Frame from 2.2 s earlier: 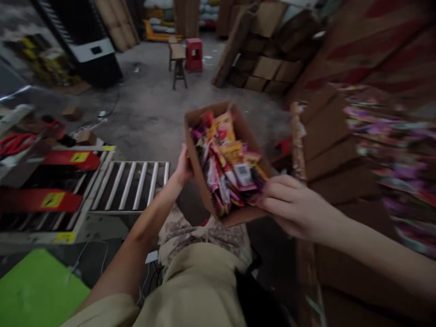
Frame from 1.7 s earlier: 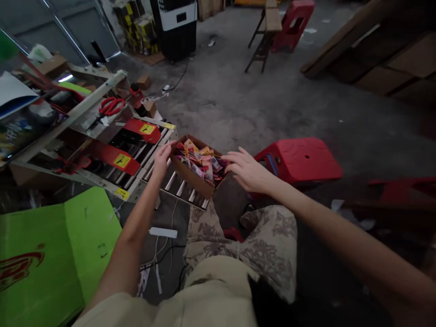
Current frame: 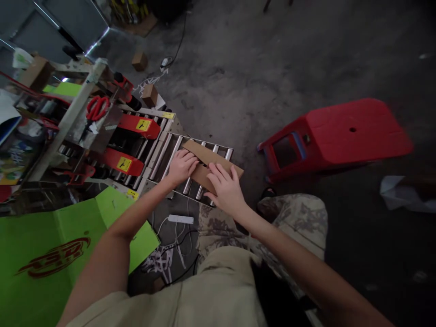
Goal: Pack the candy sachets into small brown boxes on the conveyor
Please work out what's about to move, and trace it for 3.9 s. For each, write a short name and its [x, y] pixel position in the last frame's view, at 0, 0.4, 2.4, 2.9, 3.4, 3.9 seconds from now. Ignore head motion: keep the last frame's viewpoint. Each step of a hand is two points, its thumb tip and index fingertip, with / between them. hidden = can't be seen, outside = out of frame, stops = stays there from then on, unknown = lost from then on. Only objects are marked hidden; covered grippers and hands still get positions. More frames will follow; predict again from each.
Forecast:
small brown box of candy sachets: hidden hidden hidden [234, 174] [192, 165] [207, 165]
left hand: [197, 163]/[197, 162] [234, 199]/[228, 167] unknown
right hand: [207, 190]/[206, 174] [224, 185]/[233, 157] unknown

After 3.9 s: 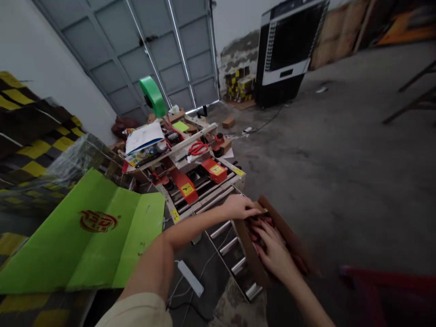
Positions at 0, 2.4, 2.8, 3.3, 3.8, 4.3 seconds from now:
small brown box of candy sachets: hidden hidden hidden hidden [258, 230] [268, 231]

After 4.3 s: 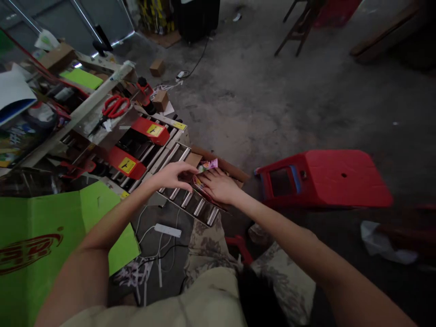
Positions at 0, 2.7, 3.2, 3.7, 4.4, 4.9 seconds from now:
small brown box of candy sachets: hidden hidden hidden [200, 175] [208, 182] [206, 181]

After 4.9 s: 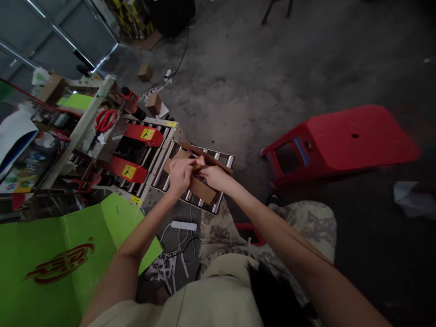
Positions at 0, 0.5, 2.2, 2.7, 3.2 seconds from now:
right hand: [199, 175]/[195, 178] [202, 182]/[205, 160] unknown

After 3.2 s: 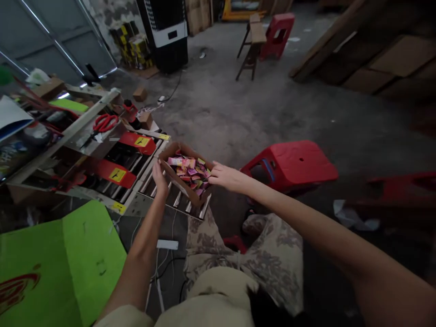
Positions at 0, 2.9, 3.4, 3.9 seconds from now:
small brown box of candy sachets: hidden hidden outside [195, 172]

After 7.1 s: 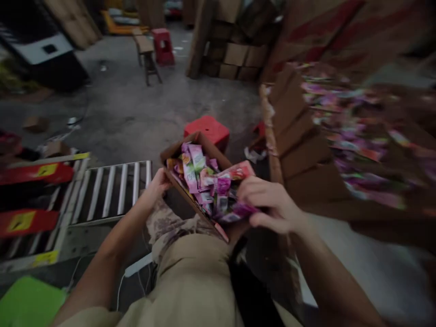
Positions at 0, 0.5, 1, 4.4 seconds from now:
small brown box of candy sachets: [206, 186] [110, 184] [121, 183] hidden
right hand: [243, 225]/[245, 223] [105, 185]/[113, 181] [108, 173]/[103, 173] [124, 167]/[113, 169]

